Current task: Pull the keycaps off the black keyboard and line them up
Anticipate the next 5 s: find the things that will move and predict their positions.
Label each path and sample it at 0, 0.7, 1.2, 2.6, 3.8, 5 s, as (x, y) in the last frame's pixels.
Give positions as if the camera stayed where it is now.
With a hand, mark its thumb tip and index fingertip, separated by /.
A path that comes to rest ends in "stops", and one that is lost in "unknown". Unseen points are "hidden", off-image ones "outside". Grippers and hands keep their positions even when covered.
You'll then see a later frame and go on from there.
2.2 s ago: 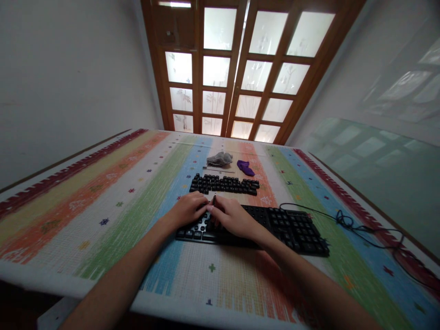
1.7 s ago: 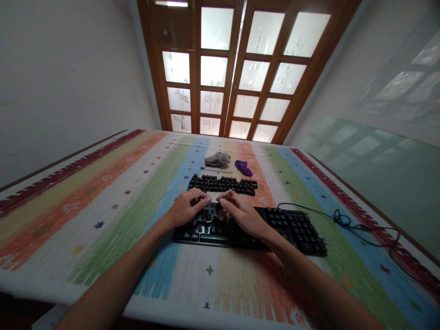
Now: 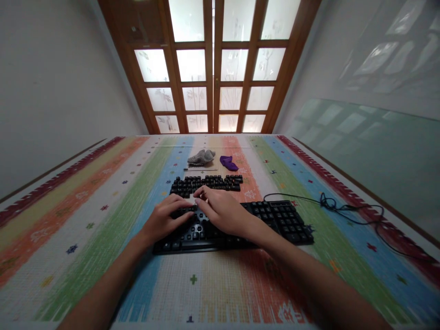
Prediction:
keycap puller: (201, 192) (206, 188) (207, 185) (205, 189) (205, 192) (202, 204)
black keycap: (194, 208) (191, 197) stops
left hand: (191, 213)/(192, 207) (189, 201)/(190, 200) (190, 198)/(191, 199) (191, 197)/(190, 196) (190, 198)/(189, 198) (184, 202)/(182, 207)
right hand: (197, 200)/(193, 200) (203, 196)/(204, 198) (204, 195)/(206, 197) (203, 198)/(206, 199) (202, 199)/(205, 200) (196, 216)/(196, 216)

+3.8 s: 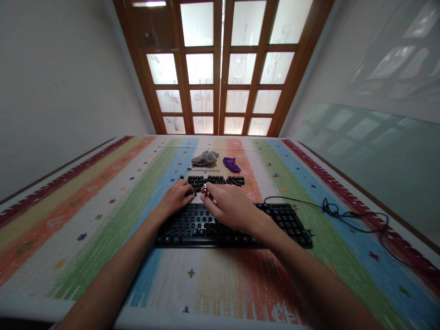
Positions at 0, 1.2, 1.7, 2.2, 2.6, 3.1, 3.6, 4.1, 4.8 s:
keycap puller: (206, 190) (203, 201) (208, 208) (197, 217) (195, 211) (197, 205) (196, 205) (196, 204) (199, 202)
left hand: (193, 196)/(192, 196) (186, 200)/(184, 204) (192, 211)/(189, 214) (191, 212)/(186, 214) (189, 202)/(188, 202) (191, 205)/(190, 203) stops
right hand: (203, 196)/(206, 198) (196, 211)/(196, 212) (200, 216)/(200, 221) (190, 227)/(192, 230) (188, 223)/(191, 225) (190, 213)/(195, 220) (189, 212)/(195, 220) (190, 212)/(195, 220) (192, 207)/(196, 217)

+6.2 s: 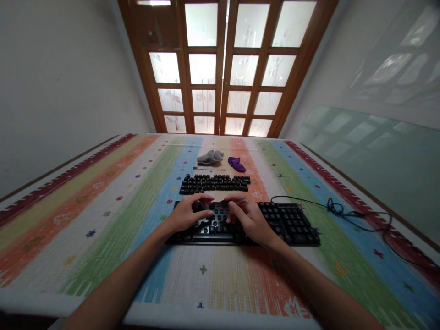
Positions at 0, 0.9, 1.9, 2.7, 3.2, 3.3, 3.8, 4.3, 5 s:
black keycap: (224, 204) (217, 210) (214, 208) (207, 192) hidden hidden hidden hidden (207, 192)
left hand: (213, 213)/(213, 201) (216, 216)/(219, 209) (216, 212)/(214, 206) (206, 195)/(212, 192) (208, 194)/(209, 194) (208, 193)/(209, 194) (207, 194)/(208, 192) (207, 194)/(209, 192) (205, 207)/(205, 211)
right hand: (229, 203)/(225, 202) (230, 206)/(227, 206) (234, 203)/(230, 204) (233, 205)/(230, 207) (233, 206)/(229, 207) (233, 206)/(229, 208) (232, 207)/(228, 207) (232, 207)/(227, 207) (227, 211)/(227, 218)

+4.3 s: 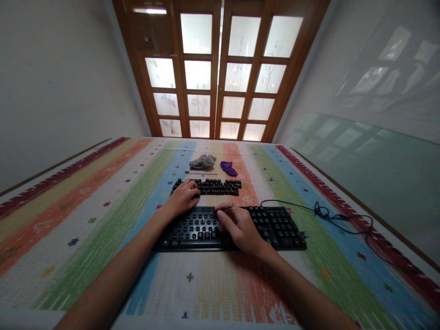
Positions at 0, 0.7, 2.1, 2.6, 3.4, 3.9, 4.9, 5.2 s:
keycap puller: (228, 208) (224, 212) (203, 206) (218, 201) (225, 203) (227, 204) (225, 203) (223, 207)
black keycap: hidden hidden hidden (209, 216) (214, 214) (205, 215) (203, 214) (199, 203)
left hand: (198, 199)/(200, 197) (194, 213)/(194, 216) (196, 219)/(191, 225) (199, 214)/(202, 217) (205, 235)/(208, 224) (204, 225)/(206, 214) (203, 217)/(205, 213) (199, 201)/(203, 200)
right hand: (220, 213)/(215, 213) (214, 217)/(215, 223) (196, 214)/(200, 223) (209, 206)/(210, 214) (217, 207)/(214, 213) (220, 208)/(215, 208) (217, 207)/(215, 211) (216, 211)/(213, 213)

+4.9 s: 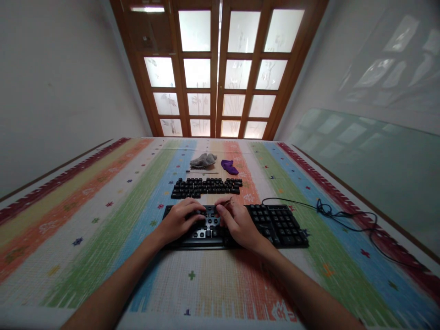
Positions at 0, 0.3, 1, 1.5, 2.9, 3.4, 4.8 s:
keycap puller: (225, 202) (224, 205) (225, 205) (224, 205) (226, 207) (222, 210) (219, 208)
black keycap: (203, 213) (199, 201) hidden hidden (202, 194) stops
left hand: (203, 216)/(206, 211) (200, 200)/(204, 198) (204, 197)/(205, 199) (204, 197)/(206, 197) (201, 198)/(202, 192) (201, 209)/(201, 208) (202, 217)/(202, 218)
right hand: (218, 206)/(216, 210) (217, 210)/(214, 212) (217, 211)/(214, 213) (216, 212)/(214, 214) (217, 213)/(218, 219) (213, 216)/(215, 224) (211, 216)/(211, 222)

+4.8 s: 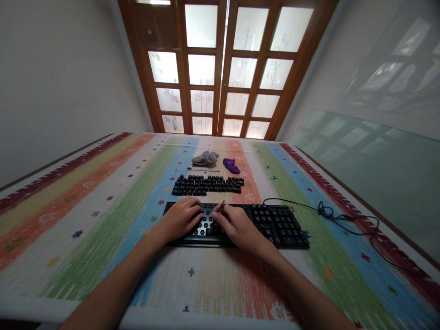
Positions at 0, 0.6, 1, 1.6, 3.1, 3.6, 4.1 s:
keycap puller: (221, 206) (215, 213) (220, 210) (221, 202) (234, 200) (239, 197) (237, 199)
black keycap: hidden hidden hidden hidden (214, 214) (213, 202) (212, 192)
left hand: (203, 215)/(203, 216) (203, 214)/(202, 216) (203, 215)/(202, 216) (203, 215)/(202, 215) (211, 218)/(211, 214) (209, 206)/(207, 203) (208, 196)/(208, 196)
right hand: (213, 214)/(212, 220) (208, 221)/(209, 226) (211, 216)/(211, 223) (213, 207)/(215, 216) (224, 202)/(223, 209) (230, 198)/(227, 206) (229, 200)/(226, 206)

